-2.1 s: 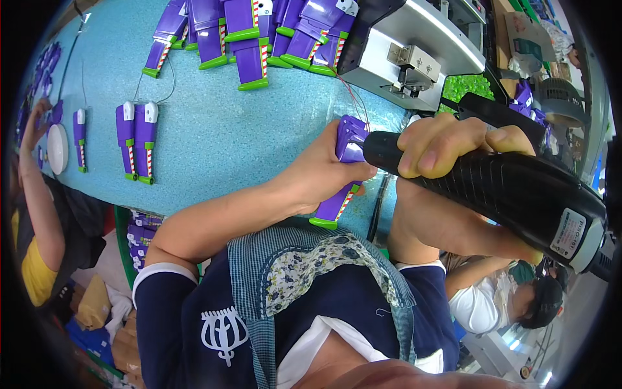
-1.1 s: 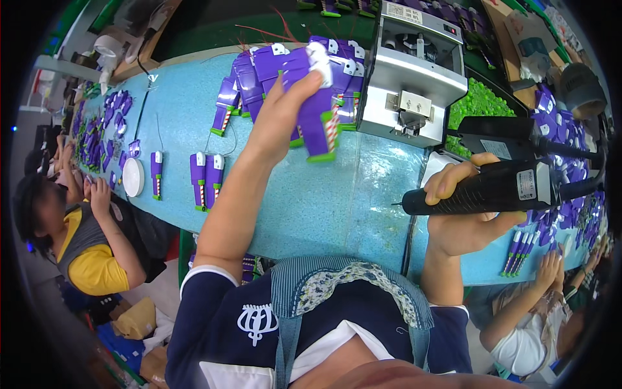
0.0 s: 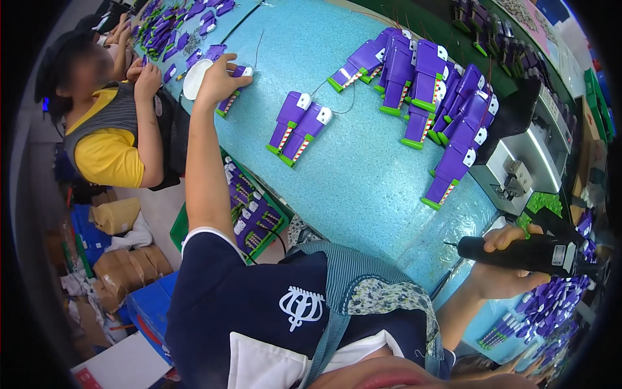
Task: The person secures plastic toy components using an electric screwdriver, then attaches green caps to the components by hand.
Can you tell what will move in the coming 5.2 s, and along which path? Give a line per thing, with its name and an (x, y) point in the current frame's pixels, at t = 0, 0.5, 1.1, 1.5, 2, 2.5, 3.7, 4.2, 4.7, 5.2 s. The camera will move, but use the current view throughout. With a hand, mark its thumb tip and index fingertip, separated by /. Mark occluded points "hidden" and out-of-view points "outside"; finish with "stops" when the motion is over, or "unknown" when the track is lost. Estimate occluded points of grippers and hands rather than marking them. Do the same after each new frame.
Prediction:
black electric screwdriver: (520, 253) (516, 249) (516, 251) (511, 259) (499, 202) (501, 230) (579, 227) (546, 269) (561, 250) (547, 276)
second stack of purple toy wings: (298, 126) (293, 128) (298, 139) (328, 156) (463, 227) (462, 226) (443, 227) (441, 233) stops
purple toy wing: (233, 89) (280, 126) hidden hidden hidden hidden hidden hidden hidden hidden
left hand: (249, 80)/(233, 59) (296, 125)/(280, 87) (307, 146)/(300, 110) (336, 177)/(328, 147) (422, 207)/(434, 207) (439, 199)/(462, 193) (466, 236)/(465, 211) (464, 248)/(467, 218) (472, 238)/(469, 213) (459, 251)/(468, 213)
right hand: (550, 282)/(533, 219) (546, 279)/(526, 218) (545, 277)/(527, 213) (539, 281)/(525, 223) (481, 209)/(498, 174) (461, 239)/(513, 207) (577, 284)/(582, 192) (545, 330)/(561, 231) (571, 317)/(586, 213) (548, 345)/(570, 240)

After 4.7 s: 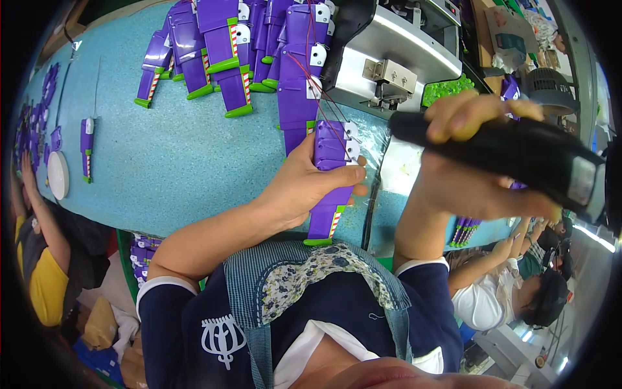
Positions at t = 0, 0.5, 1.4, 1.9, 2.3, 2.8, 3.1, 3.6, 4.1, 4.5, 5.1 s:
black electric screwdriver: (496, 156) (487, 201) (495, 159) (476, 202) (495, 105) (471, 166) (469, 160) (485, 171) (473, 164) (487, 153) (478, 188)
second stack of purple toy wings: (332, 178) (328, 182) (333, 180) (331, 178) (333, 182) (337, 191) (336, 189) (337, 188) (339, 187) (337, 184) (336, 183)
left hand: (363, 174)/(349, 143) (354, 196)/(348, 144) (361, 186)/(349, 150) (357, 184)/(343, 145) (362, 189)/(351, 153) (363, 204)/(360, 164) (364, 203)/(361, 163) (365, 199)/(359, 164) (368, 192)/(361, 160) (367, 180)/(355, 161) (364, 180)/(356, 157)
right hand: (547, 232)/(523, 99) (525, 278)/(508, 151) (548, 242)/(522, 107) (512, 288)/(476, 154) (551, 197)/(517, 63) (518, 248)/(479, 104) (530, 236)/(477, 91) (541, 259)/(516, 110) (535, 248)/(488, 97) (555, 234)/(516, 97) (538, 275)/(514, 133)

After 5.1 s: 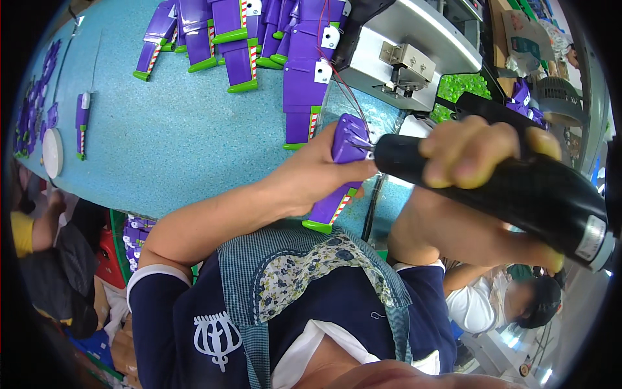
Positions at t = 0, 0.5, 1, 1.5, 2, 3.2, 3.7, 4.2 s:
black electric screwdriver: (501, 190) (488, 6) (472, 24) (472, 24) (472, 24) hidden hidden hidden
second stack of purple toy wings: (343, 170) (307, 171) (273, 21) (272, 31) stops
fanned bunch of purple toy wings: hidden hidden hidden hidden (311, 123) (288, 149) (294, 126) (303, 117)
left hand: (375, 169)/(367, 145) (273, 156)/(352, 146) (296, 24)/outside (232, 23)/(228, 7) (308, 107)/(302, 89) (282, 115)/(307, 121) (299, 131)/(308, 110) (313, 148)/(316, 129)
right hand: (550, 285)/(550, 135) (564, 30)/(549, 9) (508, 64)/(494, 49) (470, 111)/(476, 115) (449, 93)/(445, 89) (338, 116)/(349, 118) (370, 127)/(372, 115) (384, 167)/(391, 152)

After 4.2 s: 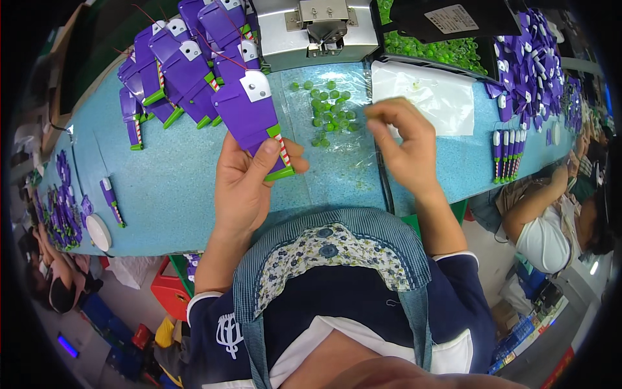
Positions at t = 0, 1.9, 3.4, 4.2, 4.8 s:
fanned bunch of purple toy wings: (253, 122) (308, 103) (188, 149) (291, 120) (285, 119)
small green cap: (367, 117) (436, 87) hidden hidden hidden
small green cap: hidden hidden (346, 119) (349, 157) (442, 95)
left hand: (272, 144)/(273, 125) (321, 152)/(328, 117) (247, 158)/(223, 155) (340, 155)/(332, 134) (298, 140)/(304, 124)
right hand: (371, 127)/(371, 109) (437, 94)/(443, 89) (356, 126)/(354, 120) (349, 165)/(352, 138) (440, 102)/(446, 97)

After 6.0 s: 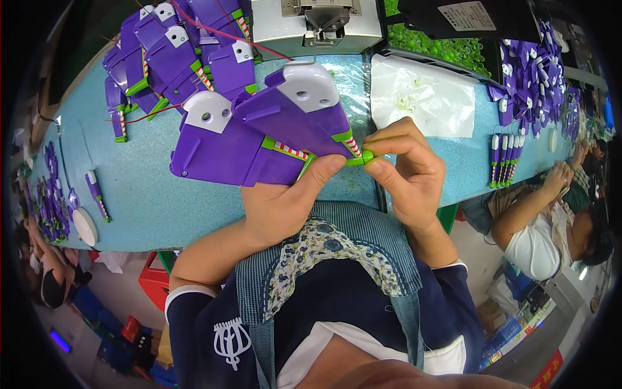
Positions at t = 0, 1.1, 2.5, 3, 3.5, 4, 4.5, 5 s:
fanned bunch of purple toy wings: (267, 131) (218, 114) (279, 112) (269, 133) (188, 125) (185, 76) (254, 110) (276, 111)
small green cap: hidden (344, 133) (425, 109) (367, 160) hidden hidden hidden hidden
small green cap: hidden hidden hidden hidden (336, 113) (341, 127) (347, 146) (344, 160)
left hand: (335, 167)/(331, 144) (278, 139)/(266, 119) (327, 154)/(325, 131) (337, 169)/(332, 146) (242, 151)/(236, 117) (209, 92)/(184, 97) (317, 153)/(306, 121) (329, 160)/(321, 126)
right hand: (364, 166)/(369, 150) (343, 142)/(353, 117) (424, 118)/(429, 107) (364, 170)/(370, 153) (352, 128)/(351, 119) (355, 128)/(351, 117) (347, 154)/(344, 131) (340, 168)/(345, 148)

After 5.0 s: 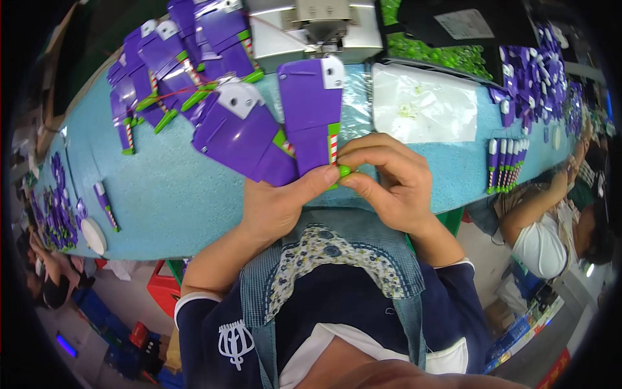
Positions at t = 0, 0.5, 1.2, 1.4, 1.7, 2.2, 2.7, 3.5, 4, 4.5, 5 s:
fanned bunch of purple toy wings: (277, 126) (264, 126) (267, 124) (265, 129) (268, 140) (271, 140) (214, 137) outside hidden hidden hidden
small green cap: (344, 171) (440, 95) (437, 86) (432, 102) (381, 161) (354, 167) hidden hidden hidden hidden hidden
small green cap: hidden hidden hidden hidden hidden hidden hidden hidden (355, 120) (355, 138) (355, 162)
purple toy wing: hidden hidden hidden hidden hidden hidden hidden (164, 67) (164, 67) (176, 48) (320, 113)
left hand: (330, 172)/(321, 139) (284, 157)/(282, 131) (307, 174)/(298, 139) (315, 168)/(299, 130) (331, 166)/(322, 146) (327, 166)/(318, 146) (278, 174)/(270, 151) outside (177, 81)/(149, 84) (184, 70)/(181, 72) (341, 161)/(332, 137)
right hand: (341, 179)/(345, 160) (441, 101)/(447, 97) (439, 92)/(444, 89) (431, 111)/(436, 101) (375, 171)/(376, 154) (349, 183)/(354, 164) (336, 159)/(336, 148) (351, 133)/(350, 122) (359, 127)/(357, 116) (383, 113)/(378, 97) (355, 164)/(360, 148)

